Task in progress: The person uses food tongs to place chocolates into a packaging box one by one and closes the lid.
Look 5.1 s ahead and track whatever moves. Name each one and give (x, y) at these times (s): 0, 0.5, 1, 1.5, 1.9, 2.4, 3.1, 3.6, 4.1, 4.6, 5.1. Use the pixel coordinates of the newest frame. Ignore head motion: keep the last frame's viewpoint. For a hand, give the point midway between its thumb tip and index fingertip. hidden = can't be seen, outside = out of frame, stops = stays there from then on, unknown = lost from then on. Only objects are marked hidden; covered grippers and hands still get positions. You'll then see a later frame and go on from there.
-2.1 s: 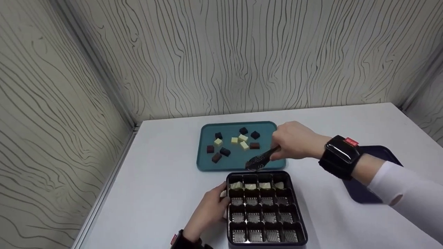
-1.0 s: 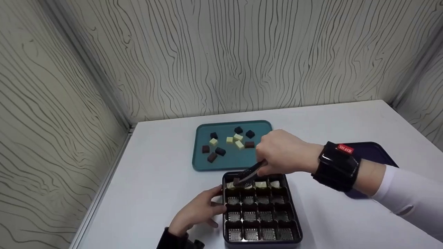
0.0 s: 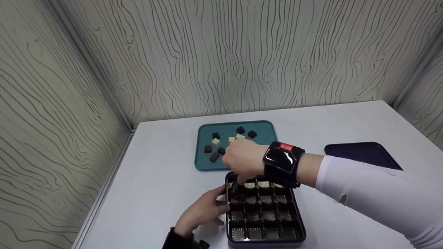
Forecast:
metal food tongs: (237, 187) (234, 192) (235, 188) (262, 153) (274, 139) (266, 135) (262, 138) (261, 139) (265, 139) (269, 166) (266, 181)
brown chocolate piece: (252, 144) (252, 144) (252, 144) (252, 144) (252, 144) (252, 144) (251, 145) (251, 145) (251, 145) (252, 174) (252, 191)
right hand: (247, 182) (239, 186) (247, 186) (279, 160) (287, 148) (281, 143) (276, 144) (275, 145) (279, 147) (289, 173) (287, 188)

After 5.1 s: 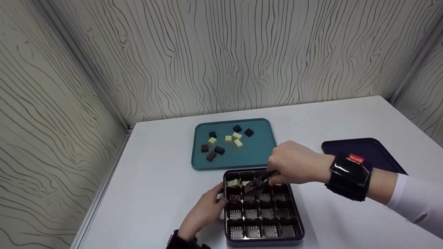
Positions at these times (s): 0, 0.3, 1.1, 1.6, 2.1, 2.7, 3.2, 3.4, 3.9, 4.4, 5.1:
metal food tongs: (262, 180) (258, 183) (252, 187) (252, 190) (253, 185) (270, 159) (270, 133) (264, 130) (260, 129) stops
right hand: (283, 186) (278, 188) (268, 189) (264, 189) (272, 187) (287, 169) (285, 142) (279, 139) (273, 136) stops

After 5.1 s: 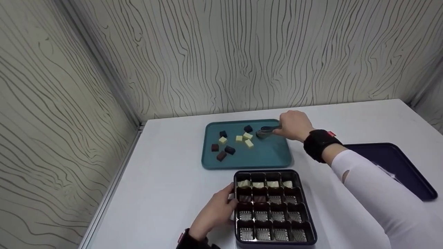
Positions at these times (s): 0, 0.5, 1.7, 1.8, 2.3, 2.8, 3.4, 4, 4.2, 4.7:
metal food tongs: (271, 131) (276, 137) (276, 138) (275, 140) (284, 159) (289, 182) (285, 188) (279, 193) (279, 194) (282, 185)
dark chocolate piece: (260, 134) (267, 142) (268, 143) (267, 145) (270, 168) (274, 191) (275, 197) stops
right hand: (286, 138) (292, 143) (289, 139) (291, 141) (304, 168) (310, 190) (303, 191) (294, 192) (294, 192) (302, 187)

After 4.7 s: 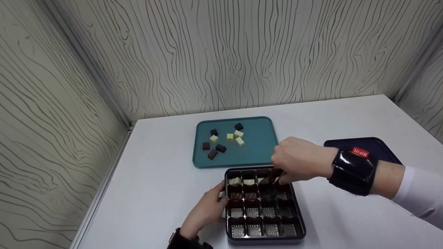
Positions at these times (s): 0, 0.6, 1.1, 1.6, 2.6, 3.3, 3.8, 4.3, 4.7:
metal food tongs: (271, 181) (276, 146) (259, 124) (245, 123) (243, 124) (250, 122) (286, 156) (302, 181) (296, 182)
dark chocolate piece: (239, 127) (239, 127) (239, 127) (239, 127) (236, 126) (238, 124) (266, 160) (283, 185) (280, 187)
right hand: (291, 182) (295, 157) (276, 134) (260, 128) (255, 130) (268, 132) (305, 166) (321, 189) (315, 190)

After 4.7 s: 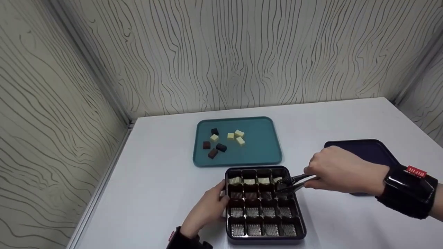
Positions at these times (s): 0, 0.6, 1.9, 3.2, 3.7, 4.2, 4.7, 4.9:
metal food tongs: (298, 182) (293, 182) (287, 186) (249, 136) (242, 139) (242, 139) (247, 137) (251, 143)
right hand: (316, 191) (313, 187) (306, 189) (264, 140) (256, 140) (254, 142) (263, 143) (270, 152)

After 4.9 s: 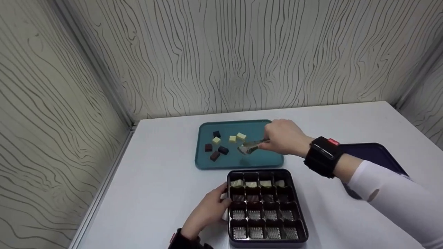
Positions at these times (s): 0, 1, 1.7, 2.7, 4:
metal food tongs: (253, 145) (255, 196) (245, 204) (237, 209) (274, 157)
white chocolate piece: (243, 149) (242, 200) (237, 209) (237, 212) (239, 214)
right hand: (273, 154) (276, 202) (263, 208) (248, 206) (294, 165)

